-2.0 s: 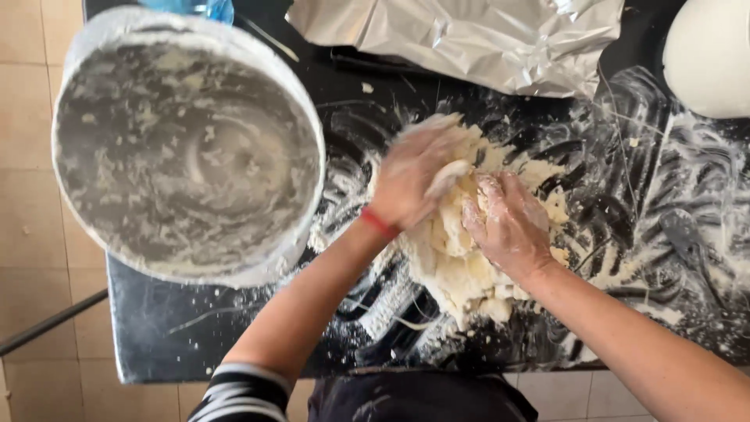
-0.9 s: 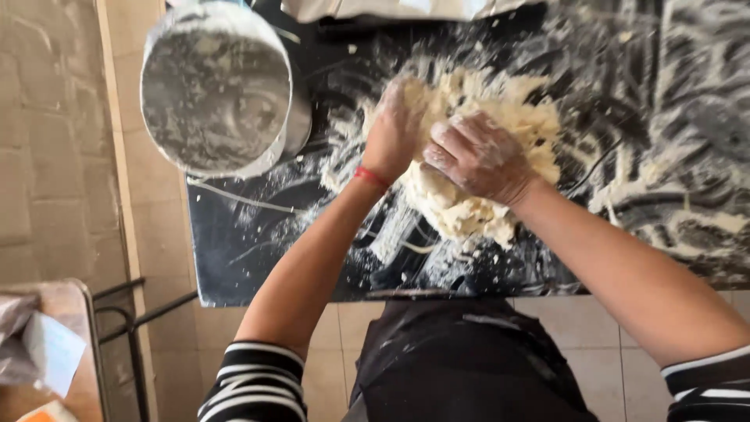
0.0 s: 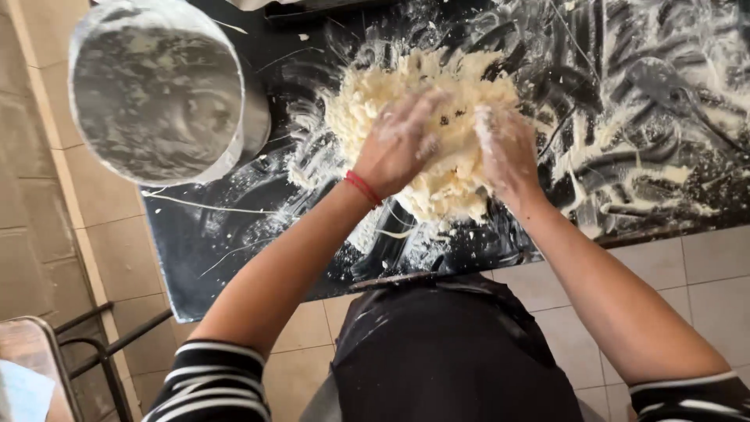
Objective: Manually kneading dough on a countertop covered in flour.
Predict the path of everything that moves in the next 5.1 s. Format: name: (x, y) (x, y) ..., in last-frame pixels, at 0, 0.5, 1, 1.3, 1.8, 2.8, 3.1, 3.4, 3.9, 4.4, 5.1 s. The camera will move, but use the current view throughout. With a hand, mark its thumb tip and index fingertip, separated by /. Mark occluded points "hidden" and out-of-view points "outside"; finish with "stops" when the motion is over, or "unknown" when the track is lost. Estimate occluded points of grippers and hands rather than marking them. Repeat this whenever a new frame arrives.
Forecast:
crumbly pale yellow dough: (431, 135) (417, 124) (424, 135) (431, 105) (422, 136) (419, 124) (419, 127) (429, 138) (428, 154) (412, 135) (410, 125)
left hand: (443, 134)/(446, 92) (468, 147)/(443, 110) (457, 112)/(451, 111) (443, 137)/(443, 119) (429, 137)/(421, 119) (399, 46)/(385, 58) (393, 88)/(392, 91) (401, 130)/(397, 125) (395, 131)/(385, 84) (418, 104)/(415, 106) (416, 171)/(416, 146)
right hand: (477, 109)/(480, 115) (456, 122)/(474, 106) (486, 93)/(481, 102) (465, 131)/(468, 104) (443, 131)/(460, 106) (398, 72)/(411, 79) (414, 124)/(415, 104) (410, 178)/(409, 158) (464, 112)/(460, 100) (422, 116)/(423, 121) (427, 158)/(424, 149)

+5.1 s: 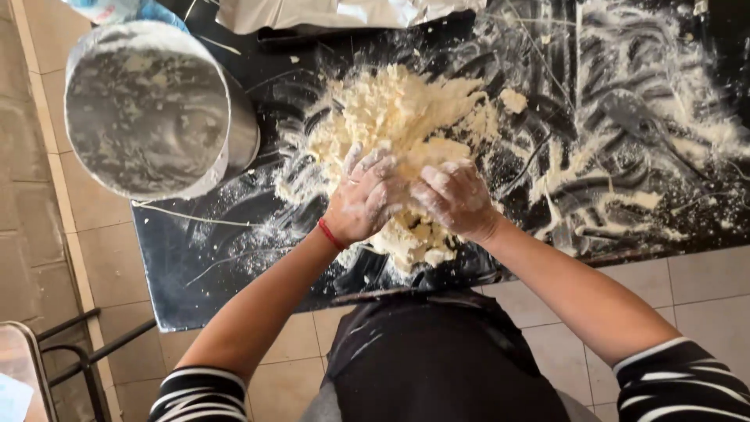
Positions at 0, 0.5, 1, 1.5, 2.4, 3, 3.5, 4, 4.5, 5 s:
crumbly pale yellow dough: (401, 158) (394, 163) (373, 138) (374, 155) (373, 149) (360, 142) (387, 161) (377, 156) (388, 169) (377, 181)
left hand: (404, 207)/(406, 180) (412, 269)/(402, 208) (386, 183)/(352, 169) (341, 170)/(332, 159) (369, 103)/(361, 93) (338, 154)/(328, 115) (374, 145)/(362, 108) (373, 157)/(364, 145) (370, 167)/(356, 152) (376, 201)/(374, 158)
right hand: (417, 191)/(415, 181) (439, 173)/(432, 165) (382, 70)/(373, 82) (384, 160)/(375, 115) (370, 98)/(377, 105) (368, 153)/(368, 140) (391, 146)/(390, 131) (367, 160)/(381, 161) (372, 166)/(374, 150) (384, 164)/(384, 166)

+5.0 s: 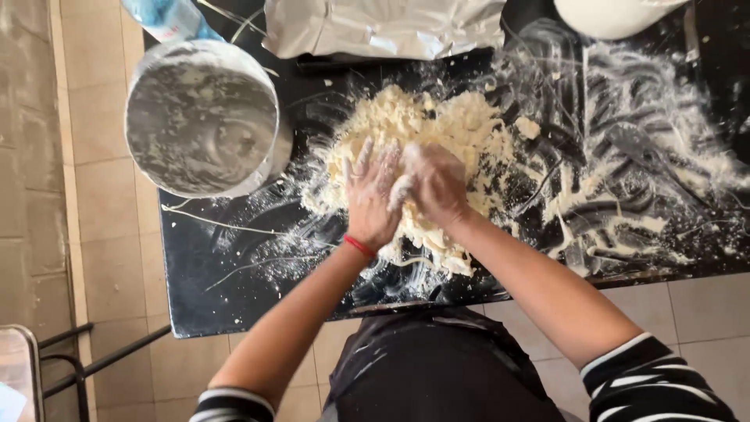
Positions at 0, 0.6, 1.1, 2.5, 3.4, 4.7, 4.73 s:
crumbly pale yellow dough: (410, 170) (422, 188) (404, 138) (420, 162) (413, 147) (411, 157) (411, 158)
left hand: (415, 182)/(409, 146) (365, 166)/(371, 145) (413, 134)/(400, 100) (409, 154)/(410, 118) (397, 105)/(394, 92) (406, 127)/(401, 133) (405, 121)/(399, 130)
right hand: (414, 157)/(413, 159) (490, 130)/(473, 122) (410, 124)/(409, 106) (412, 161)/(427, 124) (410, 125)/(415, 113) (409, 124)/(414, 132) (408, 123)/(414, 128)

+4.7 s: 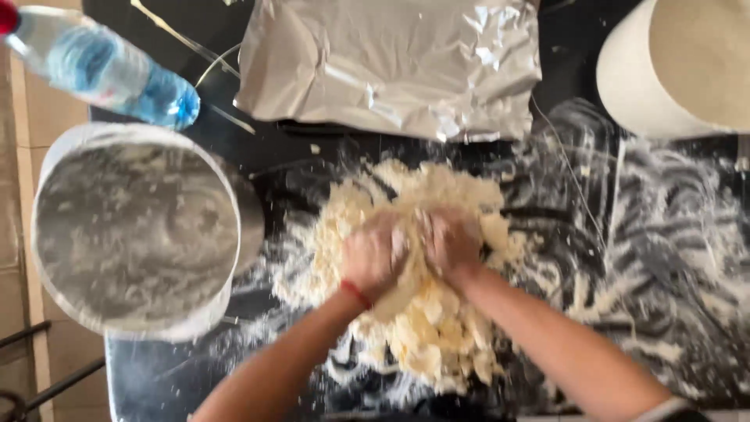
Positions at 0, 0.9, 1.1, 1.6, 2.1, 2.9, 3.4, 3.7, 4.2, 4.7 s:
crumbly pale yellow dough: (412, 270) (403, 275) (411, 288) (415, 285) (414, 296) (405, 300) (389, 284) (401, 288) (389, 304) (400, 308)
left hand: (410, 231)/(402, 229) (395, 327)/(389, 305) (339, 267)/(345, 212) (410, 331)/(416, 265) (440, 314)/(429, 267) (433, 285)/(424, 250) (421, 284)/(419, 279) (450, 243)/(441, 226) (433, 246)/(437, 204) (424, 269)/(416, 232)
right hand: (414, 224)/(420, 226) (426, 324)/(433, 304) (455, 370)/(478, 337) (451, 319)/(477, 294) (520, 274)/(503, 276) (447, 253)/(454, 254) (467, 235)/(482, 206) (461, 218)/(470, 221) (448, 271)/(453, 272) (435, 225)/(449, 225)

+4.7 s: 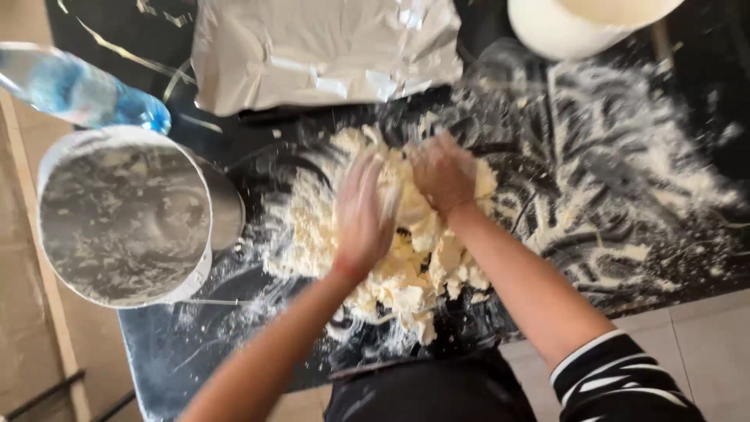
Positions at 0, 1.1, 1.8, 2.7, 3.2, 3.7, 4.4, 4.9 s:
crumbly pale yellow dough: (387, 232) (356, 198) (373, 218) (370, 233) (358, 217) (354, 217) (406, 211) (422, 217)
left hand: (401, 185)/(389, 155) (342, 220)/(332, 182) (334, 192)/(347, 165) (344, 177)/(339, 156) (358, 205)/(353, 193) (354, 209)/(346, 197) (321, 211)/(290, 158) (403, 198)/(407, 160)
right hand: (409, 154)/(422, 154) (361, 169)/(373, 148) (360, 176)/(367, 172) (348, 173)/(348, 158) (354, 234)/(365, 223) (340, 190)/(347, 190) (486, 159)/(468, 164) (528, 129)/(515, 147)

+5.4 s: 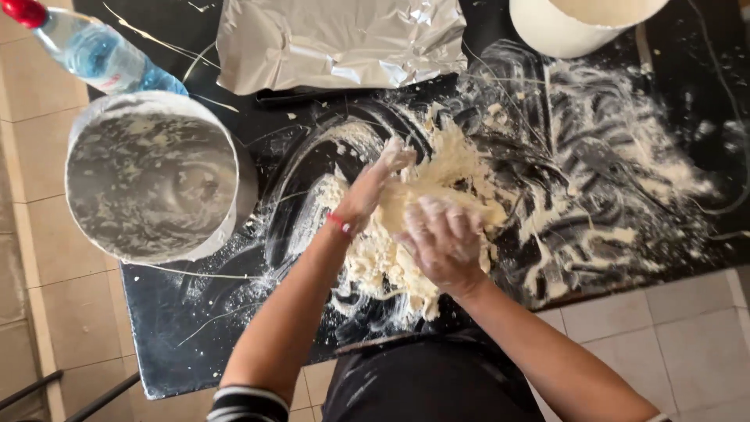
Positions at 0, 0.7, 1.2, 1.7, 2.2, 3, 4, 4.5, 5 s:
crumbly pale yellow dough: (422, 223) (417, 209) (425, 226) (407, 237) (411, 213) (401, 202) (427, 208) (425, 186) (406, 166)
left hand: (401, 162)/(417, 161) (418, 183)/(411, 176) (421, 160)/(407, 169) (406, 278)/(396, 269) (398, 183)/(393, 173) (387, 246)/(382, 235) (377, 251)/(359, 223) (417, 191)/(394, 161) (407, 171)/(387, 152)
right hand: (407, 236)/(416, 212) (426, 189)/(414, 161) (419, 155)/(423, 151) (416, 279)/(423, 270) (399, 184)/(414, 165) (404, 238)/(410, 213) (492, 184)/(499, 151) (445, 181)/(461, 135) (411, 149)/(423, 126)

